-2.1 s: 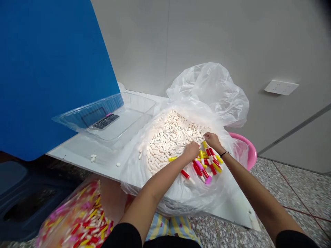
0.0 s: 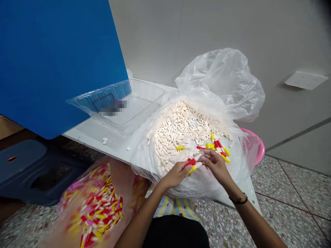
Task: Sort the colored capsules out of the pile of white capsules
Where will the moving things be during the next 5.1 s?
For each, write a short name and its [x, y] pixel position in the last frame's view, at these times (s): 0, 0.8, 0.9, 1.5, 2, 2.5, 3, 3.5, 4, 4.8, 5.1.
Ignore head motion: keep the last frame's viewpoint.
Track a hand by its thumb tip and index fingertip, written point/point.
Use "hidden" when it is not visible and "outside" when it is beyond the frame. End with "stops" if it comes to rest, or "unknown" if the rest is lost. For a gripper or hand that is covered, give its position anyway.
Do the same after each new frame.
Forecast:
red capsule: [190, 163] [194, 165] [196, 165] [182, 150] [174, 148] [169, 148] stops
yellow capsule: [192, 169] [194, 174] [194, 174] [185, 158] [179, 155] [185, 159] [189, 161] [191, 162] [190, 150] [183, 148] [183, 148]
left hand: [194, 165]/[192, 175] [194, 173]/[191, 170] [195, 172]/[193, 172] [186, 153]/[183, 159] [181, 153]/[180, 156] [184, 153]/[182, 165] [185, 154]/[183, 167] [188, 154]/[184, 167] [188, 145]/[184, 151] [202, 151]/[200, 150] [188, 145]/[190, 154]
right hand: [202, 157]/[201, 153] [205, 163]/[210, 173] [205, 167]/[206, 168] [206, 143]/[205, 146] [198, 131]/[198, 129] [198, 148]/[203, 148] [197, 161]/[198, 163] [201, 166]/[198, 164] [200, 153]/[200, 151] [208, 135]/[203, 132] [207, 128]/[208, 129]

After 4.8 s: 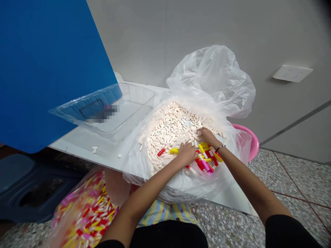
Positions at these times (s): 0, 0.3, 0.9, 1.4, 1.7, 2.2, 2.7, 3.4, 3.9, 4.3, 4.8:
red capsule: hidden [184, 149] [187, 161] [187, 167] [189, 168] [192, 171] [171, 147] [168, 152] stops
pink capsule: hidden hidden hidden hidden hidden hidden hidden hidden [190, 145] [196, 161] [196, 166]
left hand: [196, 152]/[194, 151] [180, 149]/[183, 158] [187, 159]/[184, 170] [189, 168]/[187, 172] [189, 171]/[184, 169] [189, 174]/[186, 172] [171, 149]/[170, 147] [204, 163]/[208, 163] [197, 148]/[194, 143] [199, 156]/[195, 162] [192, 158]/[195, 158]
right hand: [202, 135]/[197, 132] [200, 128]/[201, 129] [199, 142]/[200, 142] [198, 164]/[195, 159] [198, 166]/[205, 177] [198, 170]/[204, 178] [192, 143]/[187, 141] [196, 138]/[193, 133] [219, 149]/[218, 145] [214, 155]/[215, 152] [206, 167]/[205, 171]

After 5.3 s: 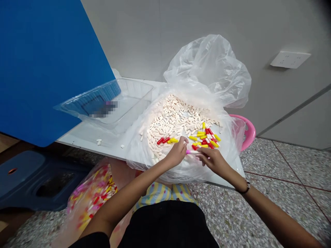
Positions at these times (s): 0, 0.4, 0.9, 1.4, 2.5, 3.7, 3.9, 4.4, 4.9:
pink capsule: [189, 152] [183, 142] [175, 144] stops
yellow capsule: hidden hidden hidden [178, 141] [178, 149] [174, 140] stops
red capsule: hidden hidden hidden hidden hidden hidden hidden [201, 148] [192, 150]
left hand: [187, 144]/[189, 144] [181, 141]/[182, 140] [199, 144]/[200, 143] [180, 135]/[177, 141] unknown
right hand: [197, 156]/[199, 158] [201, 142]/[201, 140] [207, 129]/[205, 127] [190, 126]/[186, 124] [185, 152]/[185, 148] [179, 130]/[174, 129] [186, 123]/[185, 120] [214, 134]/[215, 130] [207, 146]/[205, 141]

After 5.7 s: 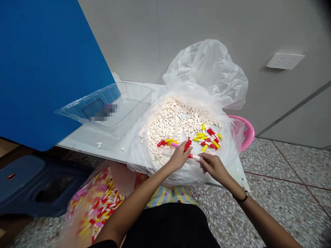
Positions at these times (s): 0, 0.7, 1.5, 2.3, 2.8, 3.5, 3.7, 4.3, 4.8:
red capsule: [187, 145] [179, 143] [179, 155] [172, 152] [175, 153] [178, 153] [180, 153] [180, 131] [180, 131]
left hand: [192, 147]/[190, 151] [182, 142]/[183, 147] [181, 156]/[182, 161] [168, 150]/[169, 160] [169, 148]/[169, 159] [174, 148]/[172, 159] [177, 149]/[175, 154] [196, 141]/[196, 140] [183, 145]/[184, 147]
right hand: [197, 161]/[198, 162] [206, 136]/[204, 135] [181, 129]/[175, 124] [179, 149]/[180, 147] [177, 149]/[182, 159] [183, 154]/[192, 162] [185, 152]/[191, 162] [210, 133]/[209, 134] [195, 124]/[190, 119]

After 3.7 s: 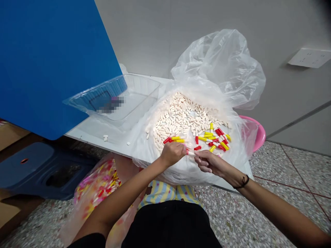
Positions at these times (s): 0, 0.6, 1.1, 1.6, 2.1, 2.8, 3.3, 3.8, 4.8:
red capsule: [187, 152] [189, 128] stops
yellow capsule: hidden hidden [189, 142] [180, 149] [173, 151] [181, 154] [185, 155] [187, 159] [178, 138]
left hand: [185, 148]/[182, 153] [204, 141]/[203, 139] [191, 144]/[192, 146] [182, 152]/[182, 153] [171, 152]/[174, 157] [177, 150]/[178, 159] [181, 149]/[178, 159] [184, 152]/[182, 162] [181, 134]/[185, 133]
right hand: [194, 152]/[200, 163] [220, 133]/[219, 134] [203, 122]/[199, 117] [197, 122]/[194, 120] [192, 123]/[191, 125] [191, 155]/[189, 153] [193, 156]/[194, 162] [194, 161]/[202, 171] [209, 133]/[208, 132]

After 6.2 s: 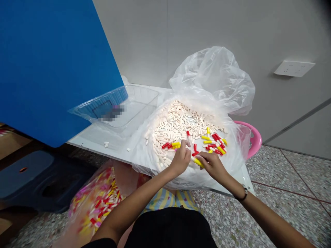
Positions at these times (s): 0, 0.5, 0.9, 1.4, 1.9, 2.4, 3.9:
yellow capsule: [198, 162] [193, 160] [197, 140] stops
pink capsule: hidden hidden hidden [212, 160] [208, 139] [202, 159] [195, 167]
left hand: [187, 150]/[189, 147] [184, 152]/[184, 152] [182, 137]/[181, 135] [175, 119]/[174, 121] [189, 138]/[186, 143] [191, 146]/[191, 151] [184, 159]/[183, 159]
right hand: [197, 156]/[197, 163] [195, 160]/[196, 167] [203, 151]/[203, 147] [214, 161]/[206, 155] [207, 140]/[207, 137] [202, 162]/[201, 156] [200, 168]/[197, 173]

